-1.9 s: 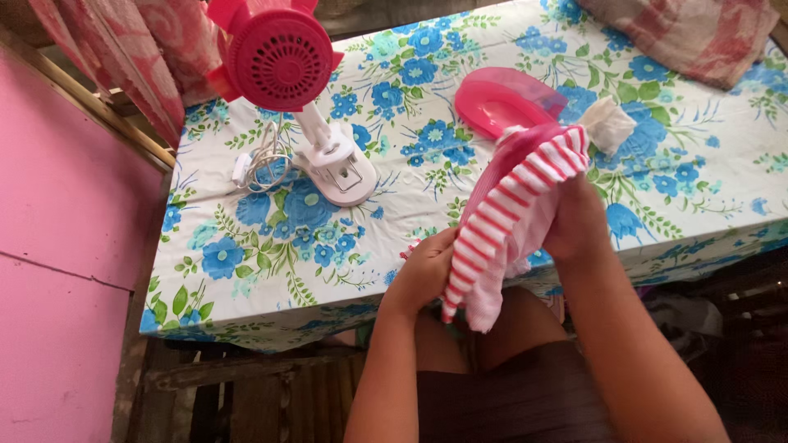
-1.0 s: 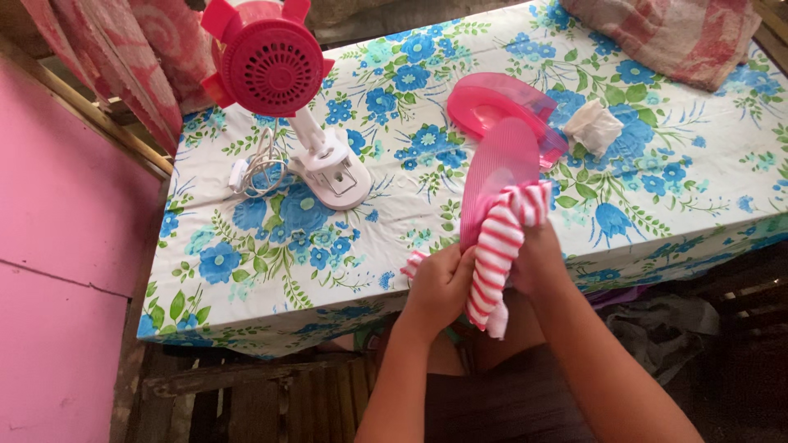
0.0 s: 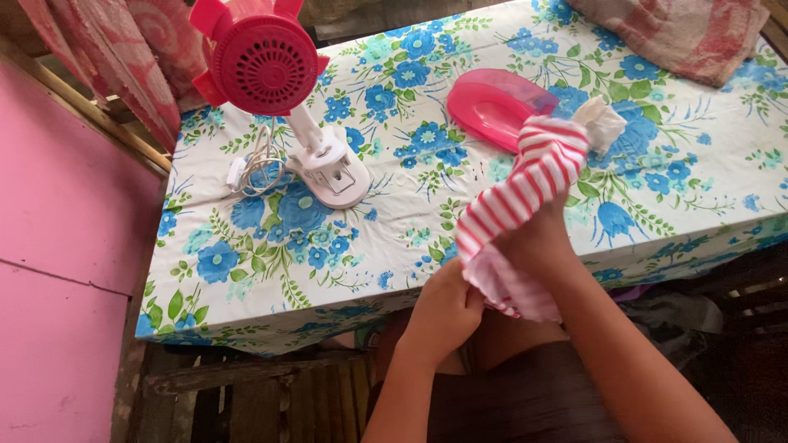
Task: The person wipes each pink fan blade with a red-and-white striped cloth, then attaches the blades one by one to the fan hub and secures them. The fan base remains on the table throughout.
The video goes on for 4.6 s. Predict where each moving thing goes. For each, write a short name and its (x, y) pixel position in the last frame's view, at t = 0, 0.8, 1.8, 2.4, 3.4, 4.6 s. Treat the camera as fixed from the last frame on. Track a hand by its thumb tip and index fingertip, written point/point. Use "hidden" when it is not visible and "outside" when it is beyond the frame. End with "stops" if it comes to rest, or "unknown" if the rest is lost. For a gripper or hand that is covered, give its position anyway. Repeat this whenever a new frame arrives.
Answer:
red-and-white striped cloth: (523, 209) (482, 222) (487, 206) (445, 246) (560, 225) (565, 225)
translucent pink fan blade: (464, 169) (456, 171) (452, 197) (416, 149) (407, 175) (407, 175)
translucent pink fan blade: (490, 113) (490, 113) (490, 113) (490, 113) (516, 120) (510, 124)
left hand: (481, 283)/(482, 272) (439, 229)/(447, 231) (440, 233)/(444, 230) (429, 229)/(435, 227) (500, 133)/(464, 155) (459, 141)/(456, 132)
right hand: (490, 203)/(500, 194) (463, 205)/(467, 182) (465, 190)/(477, 168) (440, 235)/(436, 218) (553, 198)/(567, 195) (565, 199)/(578, 187)

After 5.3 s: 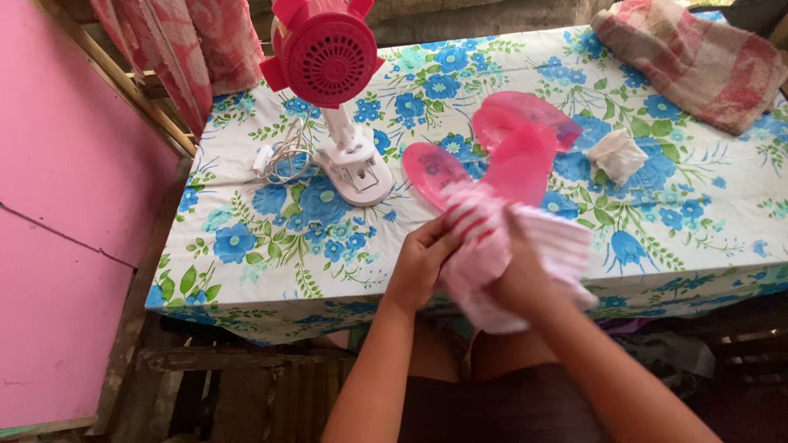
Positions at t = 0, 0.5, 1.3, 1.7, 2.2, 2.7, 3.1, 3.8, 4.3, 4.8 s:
red-and-white striped cloth: (511, 252) (522, 248) (517, 264) (556, 239) (530, 249) (529, 264) (551, 281) (522, 313) (516, 305) (502, 329)
translucent pink fan blade: (474, 209) (475, 204) (499, 180) (498, 194) (555, 188) (555, 191) (532, 205) (496, 278) (487, 269) (478, 262)
left hand: (458, 233)/(468, 215) (456, 232)/(465, 209) (451, 223)/(460, 198) (443, 228)/(451, 202) (488, 241)/(502, 233) (496, 256)/(500, 254) (512, 281)/(502, 300) (462, 212)/(504, 201) (499, 234)/(502, 217) (449, 216)/(447, 211)
right hand: (470, 259)/(468, 236) (486, 249)/(487, 230) (480, 256)/(475, 226) (556, 203)/(557, 187) (521, 227)/(521, 225) (526, 272)/(525, 254) (551, 248)/(553, 228) (515, 295)/(512, 271) (504, 259)/(501, 248) (502, 332)/(493, 309)

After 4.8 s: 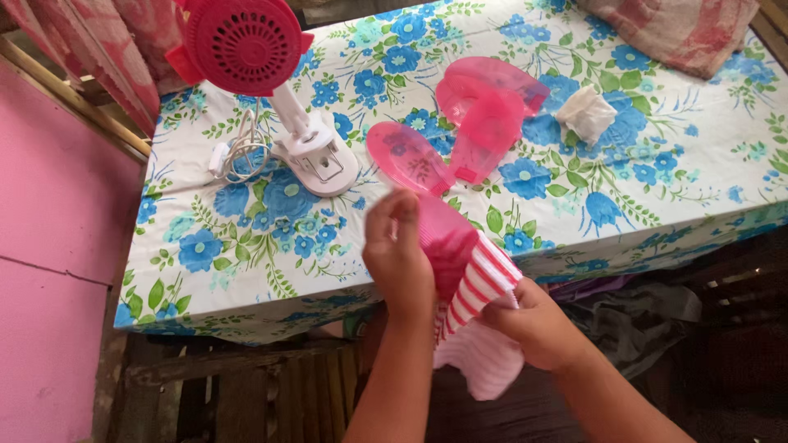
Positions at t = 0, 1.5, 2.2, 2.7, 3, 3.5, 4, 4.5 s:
red-and-white striped cloth: (480, 308) (539, 260) (520, 299) (528, 296) (536, 297) (527, 297) (509, 323) (506, 330)
translucent pink fan blade: (443, 244) (398, 185) stops
translucent pink fan blade: (486, 137) (560, 140) (505, 252) (510, 261) (513, 268) (504, 247) (517, 262) (519, 247)
left hand: (407, 199)/(407, 194) (524, 196)/(503, 188) (482, 318)/(463, 327) (470, 336)/(465, 343) (486, 349)/(469, 357) (471, 341)/(462, 341) (480, 347)/(468, 341) (494, 334)/(480, 336)
right hand: (481, 310)/(470, 288) (543, 239)/(541, 218) (531, 257)/(522, 250) (543, 263)/(534, 266) (551, 249)/(555, 234) (534, 259)/(530, 242) (517, 293)/(523, 270) (494, 328)/(496, 320)

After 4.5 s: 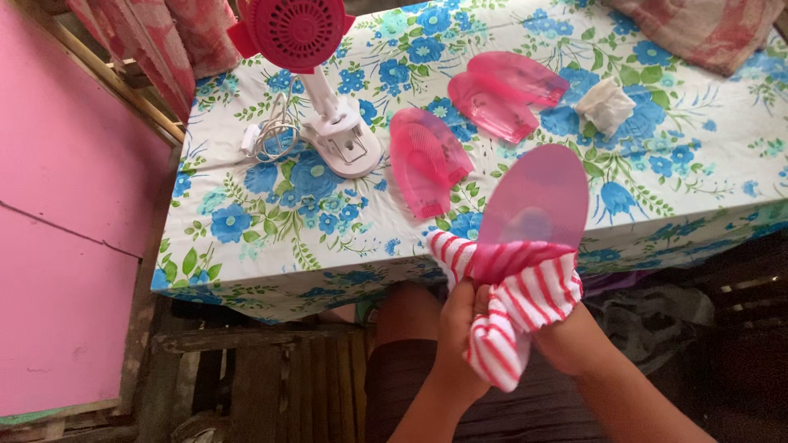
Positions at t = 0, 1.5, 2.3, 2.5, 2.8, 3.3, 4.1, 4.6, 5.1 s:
red-and-white striped cloth: (517, 302) (544, 236) (595, 275) (533, 309) (544, 290) (531, 270) (537, 275) (522, 281) (530, 289)
translucent pink fan blade: (533, 215) (581, 140) (762, 242) (660, 281) (572, 200) (589, 192) (557, 207) (530, 205) (530, 232)
left hand: (506, 301)/(492, 304) (486, 261)/(500, 251) (473, 307)/(479, 295) (362, 258)/(399, 260) (523, 289)/(503, 226) (497, 284)/(503, 247) (516, 277)/(518, 276) (515, 270)/(515, 260) (494, 268)/(497, 260)
right hand: (505, 300)/(508, 293) (589, 217)/(583, 202) (616, 230)/(606, 223) (620, 249)/(614, 244) (593, 244)/(584, 234) (560, 268)/(556, 252) (554, 279)/(544, 265) (536, 283)/(540, 261) (545, 276)/(537, 265)

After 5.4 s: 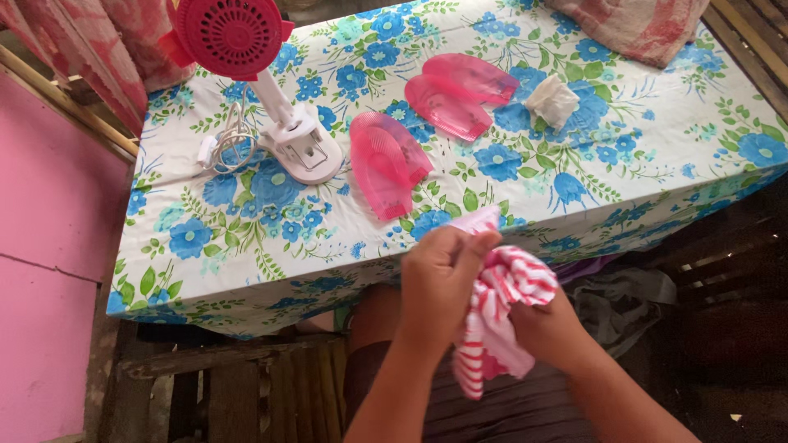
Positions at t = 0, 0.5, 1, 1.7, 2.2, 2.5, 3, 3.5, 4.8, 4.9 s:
red-and-white striped cloth: (499, 295) (511, 286) (499, 295) (500, 293) (512, 283) (510, 308) (476, 313) (562, 298) (512, 322) (553, 294)
translucent pink fan blade: (489, 230) (499, 230) (497, 238) (499, 239) (501, 239) (500, 244) (500, 251) (555, 215) (465, 221) (485, 229)
left hand: (488, 239)/(467, 256) (463, 249)/(470, 227) (480, 279)/(468, 228) (492, 274)/(481, 262) (473, 274)/(477, 261) (491, 281)/(480, 298) (477, 258)/(469, 244) (515, 306)/(512, 297) (446, 281)/(455, 287) (461, 284)/(467, 294)
right hand: (496, 295)/(483, 272) (529, 257)/(521, 246) (500, 277)/(489, 256) (501, 291)/(498, 270) (519, 262)/(514, 258) (522, 257)/(510, 254) (475, 318)/(477, 308) (577, 242)/(573, 232) (521, 294)/(496, 269) (553, 271)/(532, 245)

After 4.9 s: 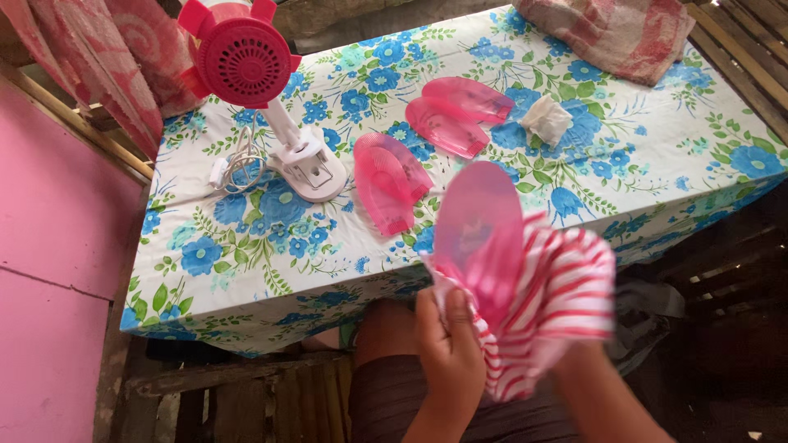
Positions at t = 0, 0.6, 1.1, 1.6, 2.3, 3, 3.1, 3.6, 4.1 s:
red-and-white striped cloth: (548, 302) (480, 314) (508, 308) (515, 308) (543, 290) (478, 339) (461, 346) (504, 319) (482, 325)
translucent pink fan blade: (479, 240) (514, 261) (493, 278) (508, 262) (523, 243) (471, 247) (476, 248) stops
left hand: (458, 294)/(464, 304) (379, 277)/(393, 250) (465, 254)/(466, 236) (470, 254)/(476, 245) (525, 330)/(529, 326) (472, 303)/(470, 291) (449, 283)/(442, 273) (476, 323)/(489, 297) (462, 295)/(460, 289)
right hand: (547, 280)/(527, 255) (528, 300)/(521, 280) (515, 316)/(508, 293) (521, 313)/(519, 303) (547, 244)/(540, 235) (501, 308)/(497, 287) (481, 319)/(470, 314) (513, 256)/(507, 250) (522, 287)/(501, 278)

